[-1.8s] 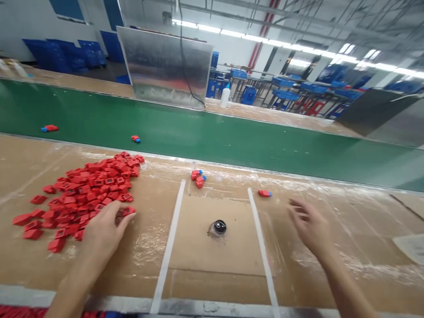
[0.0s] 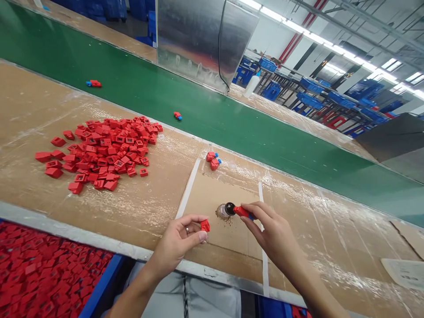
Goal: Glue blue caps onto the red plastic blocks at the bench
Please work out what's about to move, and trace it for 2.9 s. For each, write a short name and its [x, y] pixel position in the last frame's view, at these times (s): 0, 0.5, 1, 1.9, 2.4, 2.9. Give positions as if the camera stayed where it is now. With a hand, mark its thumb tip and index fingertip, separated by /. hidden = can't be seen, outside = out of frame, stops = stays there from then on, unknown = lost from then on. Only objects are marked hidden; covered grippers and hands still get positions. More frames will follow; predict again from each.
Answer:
red block with blue cap: [242, 212] [238, 213] [237, 213] [239, 209] [221, 226] [219, 228]
left hand: [207, 233]/[208, 220] [208, 234]/[209, 221] [207, 234]/[208, 222] [210, 235]/[210, 223] [212, 234]/[214, 222] [212, 235]/[216, 223]
right hand: [245, 215]/[240, 208] [240, 216]/[238, 212] [239, 215]/[237, 213] [242, 212]/[241, 205] [227, 229]/[223, 220] [224, 231]/[220, 222]

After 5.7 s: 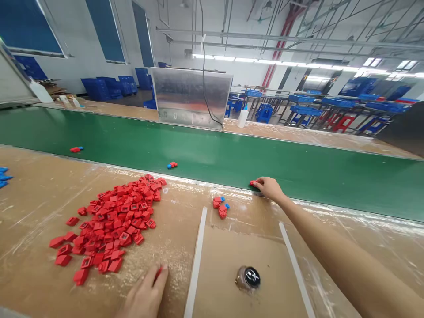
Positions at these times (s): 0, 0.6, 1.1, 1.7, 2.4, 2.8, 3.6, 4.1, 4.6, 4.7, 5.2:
red block with blue cap: [254, 184] [259, 199] [276, 223] [274, 302] [261, 306] [257, 306] [265, 298] [269, 294] outside outside outside
small red plastic block: [160, 269] [198, 317] outside outside outside outside outside outside outside outside outside
left hand: [141, 291]/[166, 271] [201, 317]/[201, 312] outside/[232, 299] outside/[235, 308] outside/[238, 309] outside/[237, 309] outside/[236, 308] outside/[237, 309] outside/[239, 307] outside/[240, 309] outside/[242, 313]
right hand: [253, 183]/[256, 184] [254, 197]/[255, 193] [273, 222]/[269, 217] [280, 292]/[272, 277] [270, 293]/[265, 290] [270, 294]/[263, 290] [274, 287]/[271, 274] [275, 280]/[271, 268] outside/[255, 306] outside/[251, 311] outside

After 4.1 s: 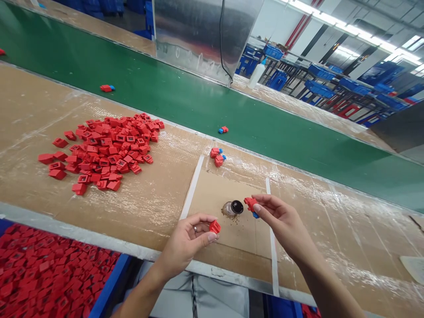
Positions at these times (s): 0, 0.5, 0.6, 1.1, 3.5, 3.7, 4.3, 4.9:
red block with blue cap: [252, 205] [233, 225] [229, 226] [225, 229] hidden hidden hidden hidden
red block with blue cap: [223, 130] [223, 130] [223, 130] [223, 130] [271, 147] [284, 157] [290, 201] [258, 211]
small red plastic block: hidden hidden hidden hidden hidden hidden [210, 217] [211, 225]
right hand: [254, 204]/[250, 199] [237, 228]/[234, 218] [233, 229]/[230, 221] [228, 232]/[224, 226] [266, 147]/[269, 147] [279, 156]/[281, 155] [287, 203]/[283, 198] [263, 214]/[256, 205]

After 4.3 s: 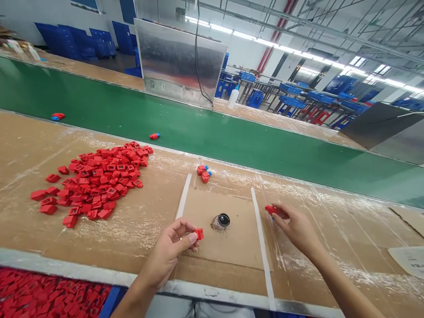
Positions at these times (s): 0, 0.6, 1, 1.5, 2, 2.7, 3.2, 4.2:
red block with blue cap: [272, 210] [242, 222] [232, 225] [229, 227] [230, 225] [227, 229] [210, 246] [203, 252]
small red plastic block: [198, 234] [201, 243] [201, 244] [200, 244] [201, 244] [200, 246] [200, 246] [198, 250]
left hand: [198, 235]/[195, 233] [202, 247]/[200, 240] [202, 249]/[201, 242] [203, 250]/[201, 243] [202, 250]/[202, 242] [201, 251]/[204, 239] [201, 251]/[204, 238] [201, 252]/[203, 247]
right hand: [272, 212]/[269, 207] [246, 226]/[240, 218] [235, 229]/[230, 224] [233, 231]/[228, 227] [233, 229]/[228, 225] [230, 233]/[226, 225] [216, 250]/[210, 241] [211, 257]/[205, 259]

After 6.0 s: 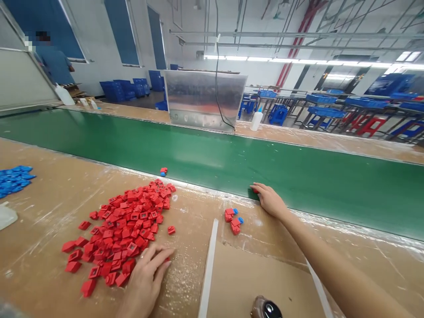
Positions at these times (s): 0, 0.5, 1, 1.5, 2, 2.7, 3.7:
red block with blue cap: [255, 189] [316, 234] outside outside outside outside outside
small red plastic block: [166, 260] [195, 302] outside outside outside outside outside
left hand: [167, 258]/[174, 251] [201, 312]/[203, 282] outside outside outside outside outside
right hand: [262, 193]/[253, 189] [310, 214]/[302, 210] outside outside/[319, 317] outside outside outside

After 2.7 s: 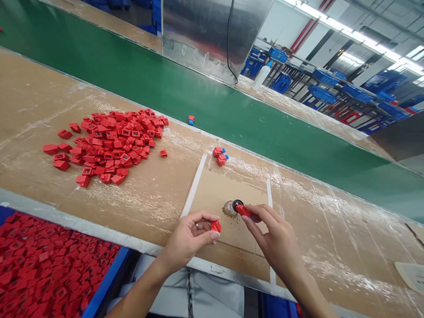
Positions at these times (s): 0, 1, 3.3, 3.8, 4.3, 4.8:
red block with blue cap: [191, 120] [191, 120] [191, 120] [191, 120] [266, 131] [281, 204]
small red plastic block: [164, 154] [164, 154] [163, 152] [152, 170] [184, 202] [220, 221]
left hand: [220, 233]/[219, 221] [218, 230]/[220, 219] [162, 148]/[163, 152] [154, 170]/[157, 166] [184, 204]/[185, 199] [223, 225]/[220, 218]

